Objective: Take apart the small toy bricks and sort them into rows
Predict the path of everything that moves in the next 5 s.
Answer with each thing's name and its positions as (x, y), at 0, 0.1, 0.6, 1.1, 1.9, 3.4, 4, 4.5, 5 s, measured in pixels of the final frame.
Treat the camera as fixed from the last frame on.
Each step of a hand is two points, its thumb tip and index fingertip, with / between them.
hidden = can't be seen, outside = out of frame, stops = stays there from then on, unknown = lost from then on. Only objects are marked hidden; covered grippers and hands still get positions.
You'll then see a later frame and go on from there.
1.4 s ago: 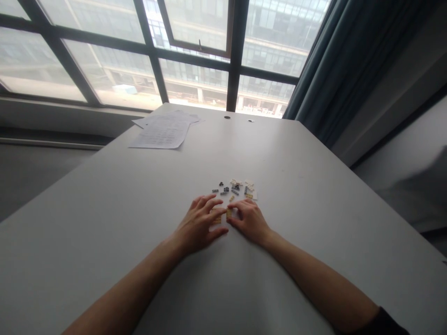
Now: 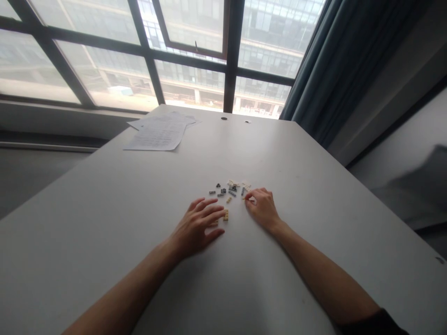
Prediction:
long gray brick: (243, 192) (243, 192) (243, 192) (243, 192) (234, 195) (244, 194) (230, 215) stops
small flat tan plate: (246, 198) (242, 198) (222, 216) (246, 193) hidden hidden (246, 194) stops
left hand: (221, 228)/(227, 215) (221, 224)/(224, 210) (221, 220)/(223, 212) (213, 210)/(214, 205) (216, 215)/(219, 207) (215, 208)/(218, 209) (223, 226)/(230, 221) (222, 226)/(230, 221) (206, 203)/(207, 196)
right hand: (248, 200)/(245, 200) (243, 201)/(242, 200) (223, 217)/(225, 211) (248, 195)/(245, 192) (235, 202)/(233, 192) (243, 204)/(240, 193) (231, 222)/(228, 211) (229, 222)/(228, 211) (254, 196)/(252, 188)

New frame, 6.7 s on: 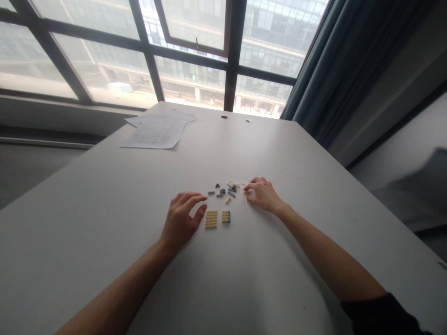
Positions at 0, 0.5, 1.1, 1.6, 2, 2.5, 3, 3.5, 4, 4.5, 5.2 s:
narrow tan brick block: (225, 217) (225, 217) hidden hidden hidden (225, 216) (238, 217) (239, 217) hidden hidden hidden
long gray brick: (229, 217) (229, 217) hidden hidden hidden (229, 215) (243, 217) (243, 217) hidden hidden hidden
small flat tan plate: (246, 194) (235, 200) (223, 213) (222, 215) (223, 214) (217, 212) (223, 214) (222, 216) hidden hidden hidden
left hand: (204, 205)/(206, 200) (210, 210)/(212, 205) (220, 221)/(221, 218) (221, 225)/(224, 222) (218, 221)/(222, 219) (216, 216)/(214, 211) (223, 216)/(222, 210) (219, 219)/(218, 213) (217, 216)/(219, 212) (216, 214)/(218, 211) (215, 213)/(216, 208)
right hand: (248, 194)/(245, 192) (238, 203)/(234, 199) (227, 214)/(221, 214) (222, 223)/(225, 213) (225, 218)/(226, 209) (224, 225)/(224, 209) (239, 224)/(237, 213) (239, 225)/(238, 209) (228, 230)/(221, 221) (227, 200)/(231, 197) (221, 209)/(220, 203)

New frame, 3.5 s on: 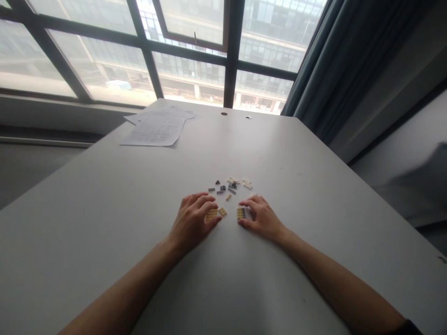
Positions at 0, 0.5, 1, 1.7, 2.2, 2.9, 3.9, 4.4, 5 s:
thin tan brick: (228, 197) (228, 197) (225, 199) (220, 201) (224, 210) stops
left hand: (220, 215)/(219, 209) (218, 212)/(219, 209) (216, 211)/(219, 208) (215, 210)/(217, 204) (214, 210)/(217, 206) (223, 221)/(227, 214) (216, 210)/(218, 203) (213, 207)/(215, 202) (207, 200)/(208, 197)
right hand: (239, 221)/(238, 206) (229, 227)/(222, 217) (227, 197)/(232, 194) (221, 206)/(220, 200) (225, 214)/(223, 210) (233, 215)/(227, 214) (240, 208)/(237, 196) (240, 221)/(239, 209) (238, 219)/(238, 201)

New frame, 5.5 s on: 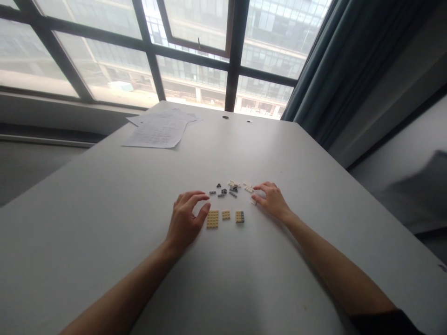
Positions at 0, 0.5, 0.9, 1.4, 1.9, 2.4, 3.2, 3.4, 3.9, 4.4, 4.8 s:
wide white studded plate: (249, 190) (248, 191) (245, 195) (227, 219) (227, 220) (228, 223) (228, 241) (228, 241) (229, 238) (229, 236) (236, 238)
left hand: (208, 203)/(209, 200) (208, 204)/(209, 201) (211, 206)/(212, 203) (221, 220)/(226, 215) (223, 222)/(224, 221) (227, 228)/(230, 219) (232, 247)/(228, 243) (232, 248)/(229, 243) (229, 244)/(228, 240) (230, 243)/(230, 240) (232, 240)/(238, 227)
right hand: (253, 194)/(253, 189) (252, 191)/(251, 191) (248, 196)/(249, 196) (229, 222)/(230, 216) (230, 215)/(229, 219) (229, 226)/(233, 222) (250, 203)/(250, 204) (251, 201)/(251, 202) (242, 186)/(239, 182) (245, 185)/(243, 185) (245, 193)/(242, 193)

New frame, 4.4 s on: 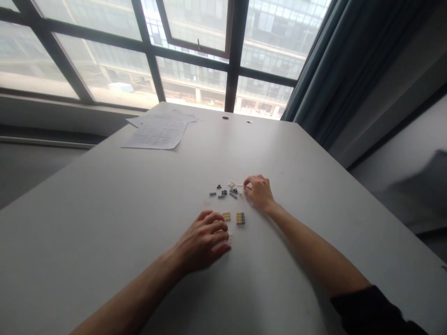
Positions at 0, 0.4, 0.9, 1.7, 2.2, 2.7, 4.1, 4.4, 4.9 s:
wide white studded plate: (230, 237) (240, 243) stops
long white brick: (240, 186) (241, 194) (224, 217) (215, 209) (226, 222) hidden hidden (253, 222) (264, 225)
gray wedge brick: (234, 191) (234, 191) (234, 191) (234, 191) (232, 220) (227, 243) (234, 245) (230, 245) (230, 245)
left hand: (231, 245)/(231, 241) (232, 242)/(239, 229) (220, 220)/(221, 221) (214, 212)/(211, 209) (219, 227)/(221, 231) (222, 236)/(222, 239) (229, 238)/(226, 241) (220, 223)/(216, 214) (215, 232)/(216, 208)
right hand: (246, 186)/(244, 186) (245, 194)/(242, 194) (228, 212)/(227, 209) (235, 191)/(233, 191) (236, 217)/(234, 220) (231, 241)/(231, 243) (237, 240)/(234, 232) (255, 225)/(251, 226) (258, 224)/(252, 213)

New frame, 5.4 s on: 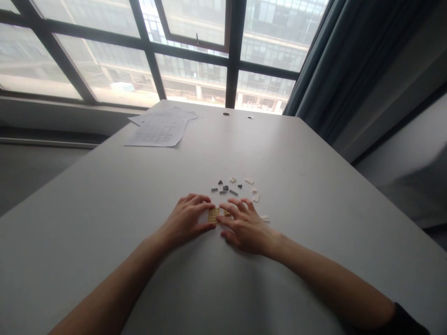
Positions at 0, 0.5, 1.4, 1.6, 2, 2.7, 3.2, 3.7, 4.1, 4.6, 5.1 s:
narrow tan brick block: (240, 212) (240, 212) (240, 212) (240, 212) (240, 212) (240, 212) (240, 212) (240, 212) (240, 213) (231, 216) (231, 216)
long gray brick: (244, 212) (244, 212) (244, 212) (244, 212) (244, 212) (244, 212) (244, 212) (244, 212) (244, 212) (235, 215) (235, 215)
left hand: (214, 224)/(216, 208) (210, 226)/(211, 211) (209, 228)/(208, 211) (209, 227)/(208, 211) (210, 229)/(210, 208) (209, 229)/(210, 209) (209, 229)/(209, 209) (209, 229)/(210, 210) (210, 229)/(210, 209) (210, 229)/(210, 210) (224, 235)/(221, 231)
right hand: (223, 234)/(217, 219) (219, 235)/(212, 220) (217, 237)/(211, 222) (217, 237)/(211, 222) (222, 226)/(218, 210) (225, 216)/(226, 213) (221, 218)/(222, 213) (234, 214)/(232, 200) (243, 220)/(240, 209) (233, 223)/(233, 211) (248, 234)/(246, 226)

